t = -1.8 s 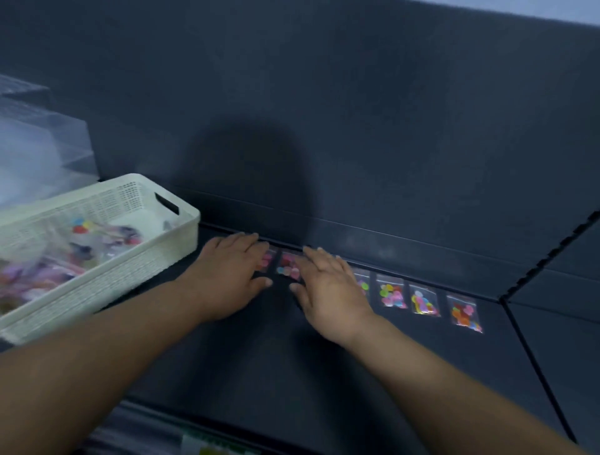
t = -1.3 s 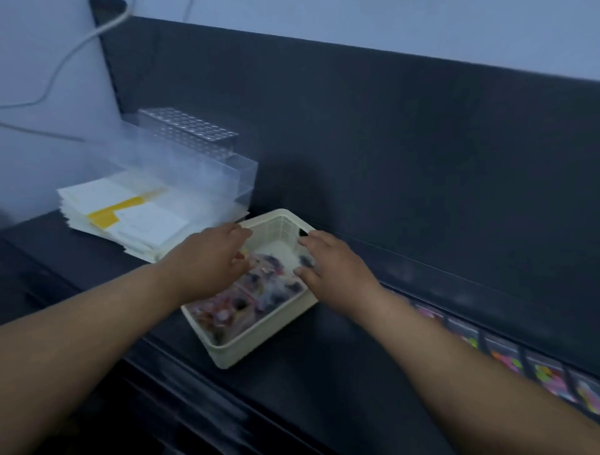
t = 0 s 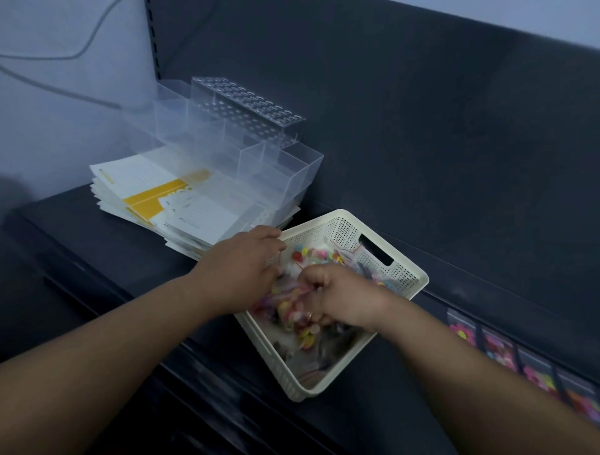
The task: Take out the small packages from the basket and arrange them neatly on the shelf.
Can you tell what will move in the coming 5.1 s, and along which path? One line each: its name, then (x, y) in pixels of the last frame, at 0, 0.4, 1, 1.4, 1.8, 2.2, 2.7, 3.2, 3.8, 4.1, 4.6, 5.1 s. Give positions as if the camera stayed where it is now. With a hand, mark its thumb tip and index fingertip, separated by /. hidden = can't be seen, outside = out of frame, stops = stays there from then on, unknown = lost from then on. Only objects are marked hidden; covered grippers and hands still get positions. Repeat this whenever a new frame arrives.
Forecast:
small clear bag of multicolored buttons: hidden hidden (466, 296) (539, 351) (592, 391) (572, 383) (514, 416) (470, 386) hidden hidden hidden hidden
small clear bag of blue, red and orange buttons: hidden hidden (461, 345) (546, 410) outside outside hidden hidden (544, 414) (551, 404) (558, 402) (563, 394)
small clear bag of pink, yellow and white buttons: hidden hidden (427, 301) (508, 349) (555, 393) (556, 423) (472, 391) (449, 378) (501, 404) (513, 409) (510, 400) (515, 406)
left hand: (283, 263)/(291, 238) (333, 208)/(342, 237) (433, 282)/(431, 280) (516, 338)/(517, 335) (578, 384)/(571, 366) (590, 427)/(580, 399) (476, 390)/(484, 383) (463, 371)/(460, 363) (523, 402)/(526, 386) (538, 406)/(540, 396) (536, 396)/(540, 382) (556, 401)/(544, 380)
right hand: (296, 307)/(294, 299) (338, 257)/(332, 253) (456, 300)/(454, 306) (537, 358)/(523, 352) outside/(593, 402) (581, 392)/outside (538, 411)/(542, 414) (476, 393)/(468, 377) (542, 404)/(534, 358) (545, 395)/(553, 364) (553, 411)/(558, 392) (553, 395)/(579, 401)

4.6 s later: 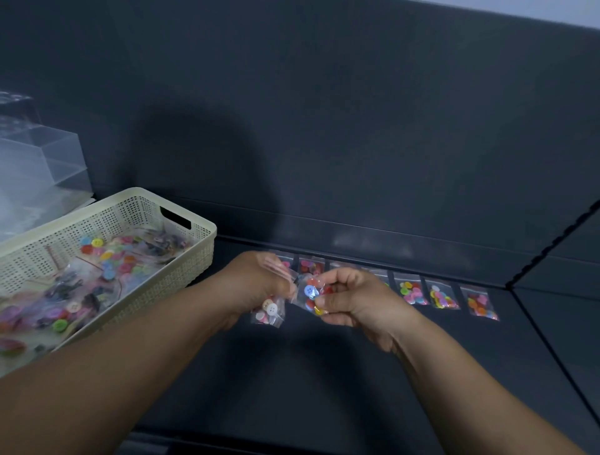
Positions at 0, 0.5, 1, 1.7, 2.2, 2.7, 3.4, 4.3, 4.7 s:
small clear bag of blue, red and orange buttons: (312, 294) (317, 286) (317, 291) (326, 283) (314, 314) (303, 309) (313, 312) stops
small clear bag of pink, yellow and white buttons: (271, 308) (279, 311) (282, 315) (280, 315) (265, 303) (265, 304) (343, 291) (345, 319) (341, 318)
small clear bag of blue, purple and yellow buttons: hidden hidden hidden hidden hidden hidden (306, 292) (312, 277) (314, 275)
left hand: (292, 296)/(292, 284) (308, 294)/(301, 281) (308, 297)/(304, 285) (308, 298)/(302, 288) (283, 282)/(277, 277) (287, 277)/(278, 276) (314, 286)/(318, 274) (307, 273)/(305, 265) (307, 275)/(305, 271)
right hand: (312, 303)/(312, 286) (311, 290)/(326, 287) (315, 299)/(317, 293) (329, 292)/(331, 289) (327, 324)/(318, 316) (309, 326)/(300, 301) (344, 289)/(355, 292) (349, 322)/(339, 316) (343, 320)/(338, 312)

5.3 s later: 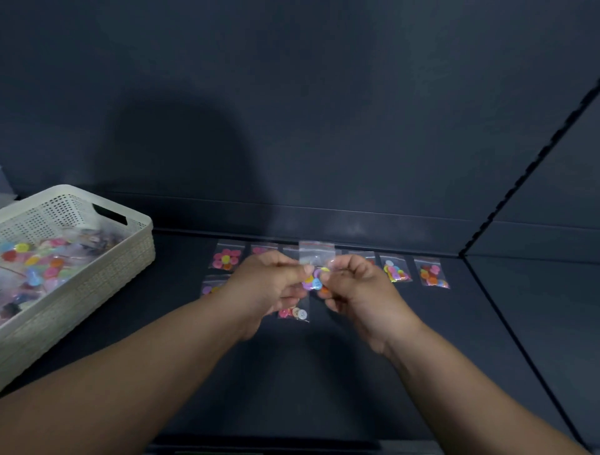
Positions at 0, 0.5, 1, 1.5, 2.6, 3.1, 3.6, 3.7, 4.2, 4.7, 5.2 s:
small clear bag of pink, yellow and white buttons: (293, 311) (302, 306) (306, 304) (297, 301) stops
small clear bag of blue, purple and yellow buttons: (316, 266) (340, 307) (333, 301) hidden hidden hidden hidden hidden (331, 301) stops
small clear bag of yellow, green and pink buttons: hidden hidden hidden hidden hidden (12, 245) outside outside (172, 241) (391, 324) (386, 338)
left hand: (315, 266)/(306, 268) (301, 306)/(304, 307) (312, 308)/(317, 297) (279, 277)/(288, 246) outside outside outside outside (184, 234)/(178, 224) (403, 316)/(400, 308) (394, 333)/(394, 327)
right hand: (317, 274)/(328, 267) (357, 326)/(348, 316) (346, 322)/(332, 304) (308, 285)/(298, 269) (37, 272)/(9, 245) (1, 247)/outside outside outside (178, 235)/(186, 226) (414, 315)/(404, 312) (425, 355)/(411, 332)

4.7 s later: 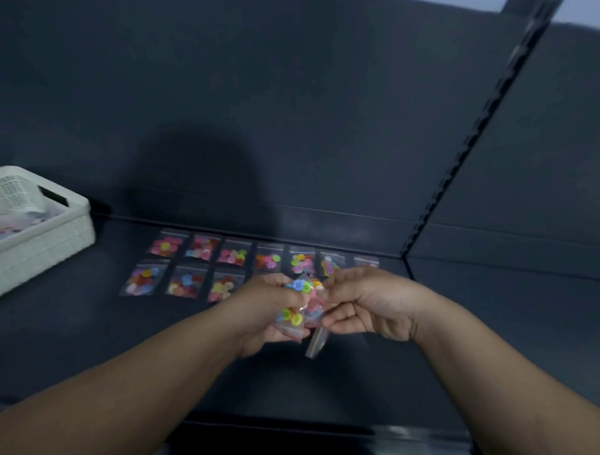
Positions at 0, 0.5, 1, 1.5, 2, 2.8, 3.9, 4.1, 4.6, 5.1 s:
small clear bag of multicolored buttons: (317, 340) (341, 345) (370, 313) (384, 289) (411, 278) (401, 269) (398, 276) stops
small clear bag of yellow, green and pink buttons: (296, 308) (302, 325) (302, 360) (293, 367) (293, 367) (293, 367) (293, 367) (299, 357) (328, 298) (326, 275)
small clear bag of blue, purple and green buttons: hidden hidden hidden (331, 343) (331, 343) hidden (319, 344) stops
left hand: (311, 301)/(309, 294) (308, 320)/(308, 314) (347, 340)/(334, 308) (373, 281)/(373, 285) (378, 286)/(376, 273) (386, 305)/(382, 269) (313, 344)/(320, 333) (312, 331)/(323, 311) (321, 287)/(319, 277) (330, 289)/(325, 286)
right hand: (313, 299)/(309, 296) (335, 343)/(329, 321) (365, 314)/(363, 298) (388, 300)/(390, 301) (408, 282)/(420, 277) (386, 299)/(390, 268) (328, 350)/(322, 338) (331, 345)/(329, 332) (333, 304)/(333, 283) (329, 293)/(332, 284)

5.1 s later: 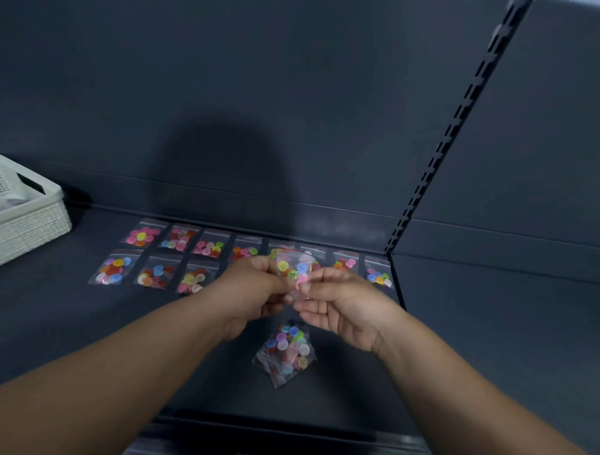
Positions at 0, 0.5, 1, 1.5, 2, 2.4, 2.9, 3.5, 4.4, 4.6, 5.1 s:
small clear bag of yellow, green and pink buttons: (294, 269) (275, 297) (280, 297) (275, 294) (270, 290) (269, 290) hidden hidden (288, 294) stops
small clear bag of blue, purple and green buttons: (287, 344) (287, 344) (287, 344) (287, 344) (287, 344) (287, 344) (295, 343) (326, 307) (310, 299) (307, 298) (316, 301)
small clear bag of pink, red and yellow buttons: (285, 363) (285, 363) (285, 363) (285, 363) (285, 363) (285, 363) (285, 363) (285, 363) (285, 363) (285, 363) (292, 375)
left hand: (297, 284)/(291, 280) (288, 262)/(285, 264) (256, 261)/(260, 256) (231, 285)/(238, 284) (240, 283)/(242, 280) (252, 277)/(255, 270) (292, 299)/(295, 296) (309, 291)/(314, 282) (274, 306)/(280, 311) (277, 306)/(283, 312) (289, 294)/(298, 285)
right hand: (295, 288)/(298, 279) (295, 313)/(286, 295) (307, 290)/(308, 288) (278, 297)/(275, 287) (271, 292)/(270, 277) (280, 286)/(286, 291) (295, 336)/(303, 323) (330, 302)/(333, 301) (312, 307)/(306, 294) (309, 305)/(303, 293) (297, 362)/(296, 343)

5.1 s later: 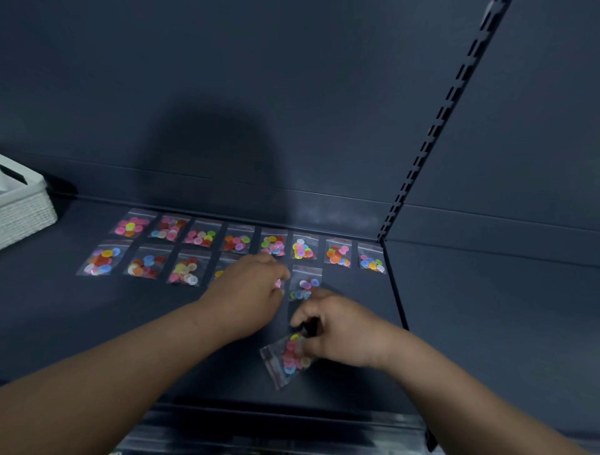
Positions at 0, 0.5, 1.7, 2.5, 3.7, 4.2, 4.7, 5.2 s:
small clear bag of pink, red and yellow buttons: (286, 359) (334, 284) (336, 294) hidden hidden hidden hidden hidden
left hand: (282, 281)/(291, 271) (317, 252)/(316, 267) (309, 301)/(318, 282) (309, 285)/(312, 255) outside outside outside outside
right hand: (291, 347)/(290, 328) (327, 292)/(333, 276) (336, 302)/(333, 291) (316, 282)/(315, 259) outside outside outside outside

